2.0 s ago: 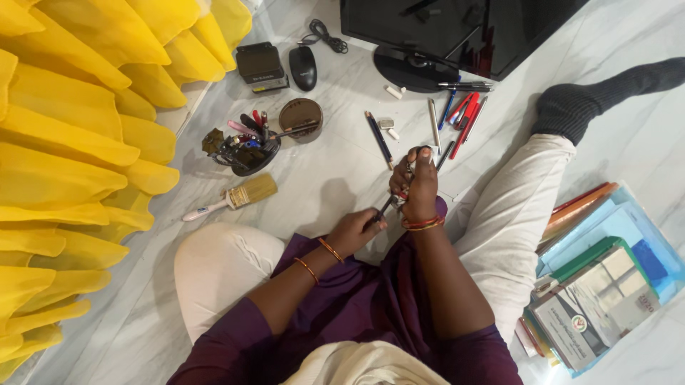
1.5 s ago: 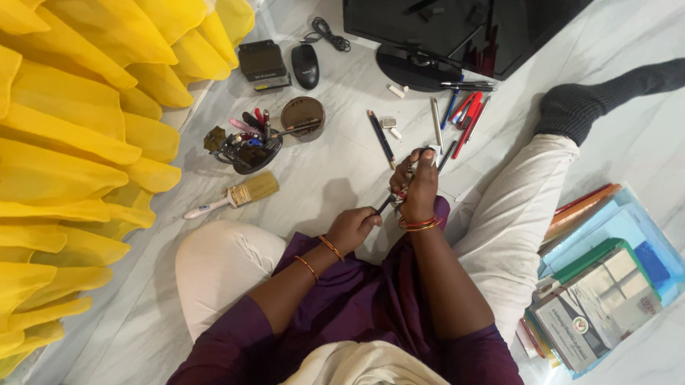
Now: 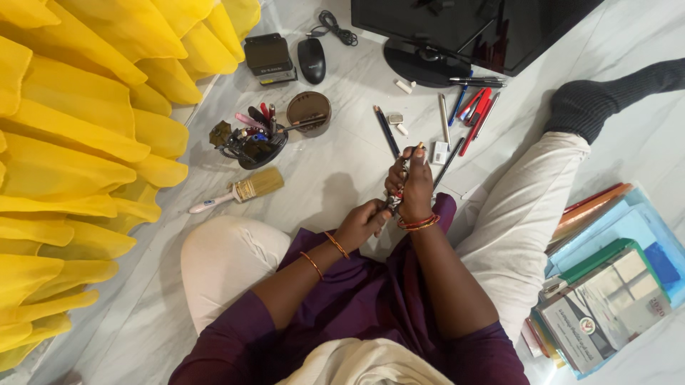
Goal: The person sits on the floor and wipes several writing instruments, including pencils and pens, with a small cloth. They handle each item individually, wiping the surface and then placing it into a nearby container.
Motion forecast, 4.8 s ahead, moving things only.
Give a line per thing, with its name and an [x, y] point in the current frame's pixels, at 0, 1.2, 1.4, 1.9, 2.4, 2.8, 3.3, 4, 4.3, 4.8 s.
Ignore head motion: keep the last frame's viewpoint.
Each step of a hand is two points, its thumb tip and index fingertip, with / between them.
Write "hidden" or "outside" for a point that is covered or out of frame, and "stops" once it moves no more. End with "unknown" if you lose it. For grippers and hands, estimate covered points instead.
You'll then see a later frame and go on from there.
small patterned cloth: [399, 188] [387, 194] [389, 194] [381, 191] [350, 190] [359, 186] [381, 187] [369, 181] [346, 187] [367, 183]
dark blue pencil with yellow end: [402, 178] [395, 160] [400, 158] [390, 148] [338, 175] [312, 170] [351, 192] [374, 186] [356, 172] [346, 173]
left hand: [384, 209]/[386, 220] [378, 203]/[382, 217] [379, 204]/[380, 218] [372, 198]/[376, 211] [342, 174]/[354, 174] [298, 163]/[317, 162] [351, 187]/[365, 201] [375, 207]/[377, 224] [362, 196]/[365, 215] [333, 189]/[344, 170]
right hand: [421, 148]/[404, 157] [397, 153]/[385, 163] [404, 153]/[391, 162] [388, 157]/[375, 164] [346, 192]/[355, 180] [355, 185]/[362, 180] [386, 162]/[380, 162] [379, 168]/[372, 166] [351, 180]/[346, 181] [358, 188]/[371, 189]

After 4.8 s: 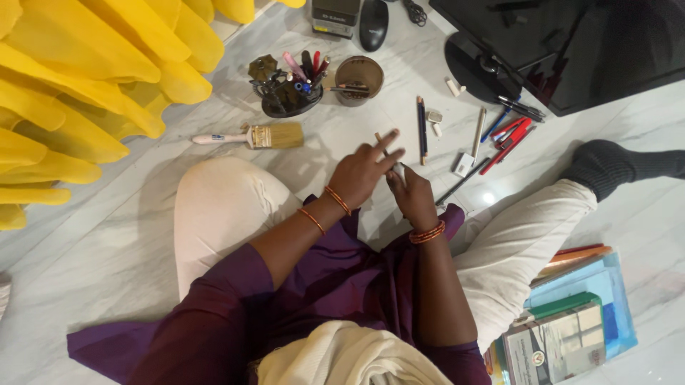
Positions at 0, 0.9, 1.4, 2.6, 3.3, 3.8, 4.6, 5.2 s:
small patterned cloth: [398, 171] [407, 117] [386, 79] [414, 152] [405, 190] [428, 213] [449, 222] [437, 197]
dark blue pencil with yellow end: [389, 156] [389, 95] hidden [393, 90] stops
dark blue pencil: [423, 130] [423, 130] [423, 130] [421, 130] [397, 163] [414, 226] [431, 233] [427, 205]
left hand: [375, 169]/[394, 153] [381, 111]/[393, 82] [375, 103]/[362, 55] [408, 139]/[406, 130] [396, 165]/[396, 163] [411, 221]/[414, 225] [422, 235]/[417, 235] [415, 216]/[412, 218]
right hand: [389, 173]/[399, 178] [399, 111]/[411, 104] [379, 78]/[389, 68] [408, 149]/[418, 135] [403, 181]/[407, 165] [451, 197]/[444, 197] [476, 208]/[466, 202] [447, 188]/[442, 187]

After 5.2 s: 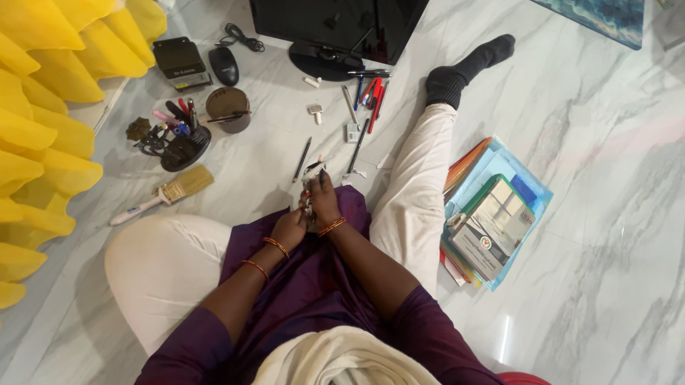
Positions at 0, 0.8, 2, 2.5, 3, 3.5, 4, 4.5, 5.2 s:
small patterned cloth: [309, 187] [315, 180] [294, 191] [264, 207] [269, 182] [232, 150] [221, 146] [255, 166] [295, 191]
dark blue pencil: [307, 198] [313, 193] [296, 182] [247, 192] [216, 167] [198, 136] [190, 131] stops
black pencil: [302, 159] [302, 159] [302, 159] [302, 159] [302, 159] [302, 159] [302, 159] [294, 173] [274, 186]
left hand: [306, 213]/[307, 217] [308, 215]/[307, 225] [294, 206]/[297, 213] [252, 186]/[255, 186] [219, 163]/[216, 158] [226, 149]/[218, 132] [226, 150]/[206, 139] [285, 180]/[282, 175] [273, 183]/[285, 185]
right hand: [312, 176]/[309, 178] [321, 170]/[315, 172] [299, 184]/[296, 181] [267, 210]/[269, 206] [272, 188]/[267, 167] [227, 160]/[225, 134] [223, 161]/[223, 135] [282, 189]/[286, 181] [296, 173]/[291, 170]

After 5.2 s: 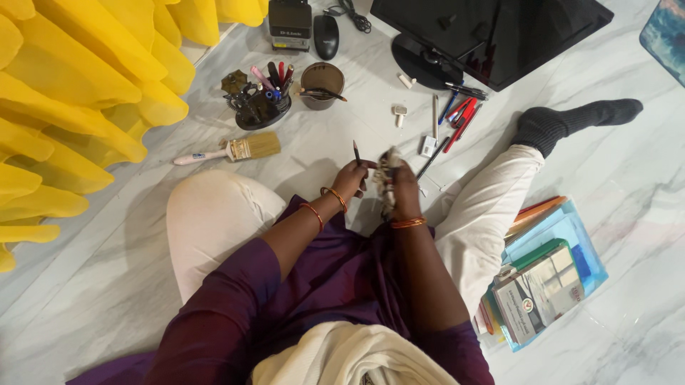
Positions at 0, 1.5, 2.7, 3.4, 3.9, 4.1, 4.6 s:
small patterned cloth: [386, 180] [419, 171] [417, 172] [390, 169] [349, 185] [369, 176] [360, 171]
black pencil: [359, 164] [405, 177] [401, 190] [391, 164] [353, 180] [365, 170] [335, 137]
left hand: [364, 163]/[373, 168] [390, 186]/[389, 203] [395, 205]/[391, 202] [377, 190]/[376, 193] [341, 134]/[347, 137] [368, 158]/[376, 165] [328, 118]/[337, 115]
right hand: [396, 163]/[389, 157] [446, 156]/[427, 146] [428, 155]/[415, 162] [395, 163]/[385, 166] [355, 179]/[355, 182] [369, 170]/[367, 170] [364, 167]/[362, 167]

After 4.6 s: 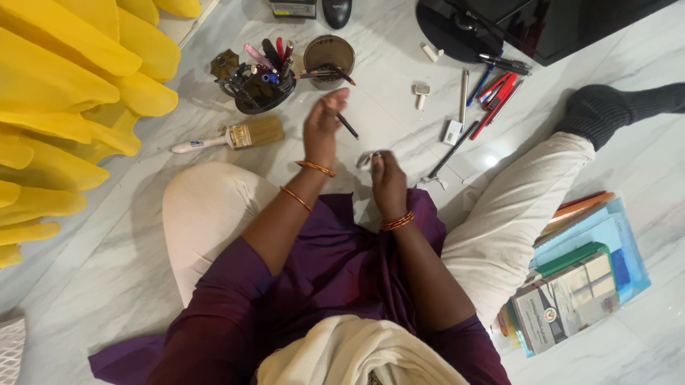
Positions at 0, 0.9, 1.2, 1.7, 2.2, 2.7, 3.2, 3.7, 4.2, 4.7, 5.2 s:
small patterned cloth: [369, 160] [348, 105] [340, 83] hidden hidden hidden hidden [422, 160] [376, 173] [411, 165] [402, 181]
black pencil: [342, 121] [334, 91] [330, 80] stops
black pen: [454, 149] [454, 149] [454, 149] [454, 149] [454, 149] [452, 149] [422, 156] [382, 166] [389, 171] [395, 177] [388, 183]
left hand: [333, 101]/[345, 97] [361, 86]/[332, 47] [360, 86]/[312, 55] [418, 152]/[400, 116] [447, 147]/[447, 143] [447, 146]/[448, 158] [403, 144]/[404, 150] [388, 169]/[383, 170] [381, 188]/[375, 183] [386, 184]/[379, 188] [385, 189]/[378, 195]
right hand: [374, 157]/[372, 156] [337, 89]/[346, 53] [330, 95]/[347, 53] [399, 159]/[404, 133] [450, 156]/[458, 151] [446, 154]/[463, 151] [402, 186]/[419, 140] [438, 150]/[431, 136] [391, 161]/[389, 164] [421, 154]/[417, 157] [406, 169]/[406, 166]

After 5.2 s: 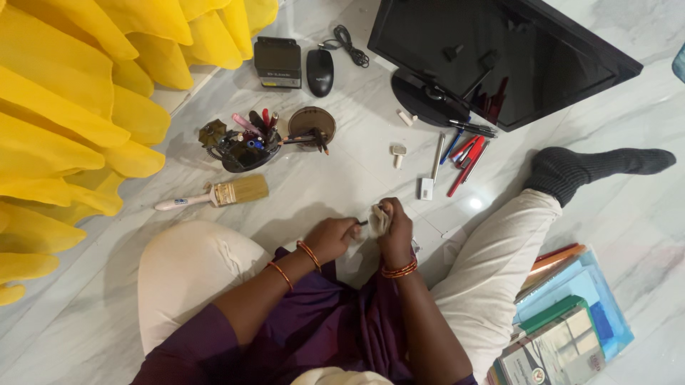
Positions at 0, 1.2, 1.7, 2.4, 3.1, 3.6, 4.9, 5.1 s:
small patterned cloth: [378, 220] [373, 228] [370, 220] [410, 212] [370, 221] [341, 221] [318, 164] [314, 154]
black pen: [365, 222] [373, 210] [364, 200] [384, 237] [391, 188] [338, 197] [324, 162] [310, 145]
left hand: [362, 229]/[356, 234] [360, 217]/[360, 236] [353, 209]/[355, 230] [372, 252]/[365, 266] [354, 233]/[352, 225] [337, 183]/[342, 188] [323, 167]/[321, 145] [322, 163]/[305, 135]
right hand: [381, 209]/[381, 206] [390, 199]/[373, 188] [376, 215]/[365, 193] [434, 196]/[417, 197] [383, 202]/[374, 203] [344, 216]/[349, 218] [315, 183]/[325, 153] [301, 170]/[318, 134]

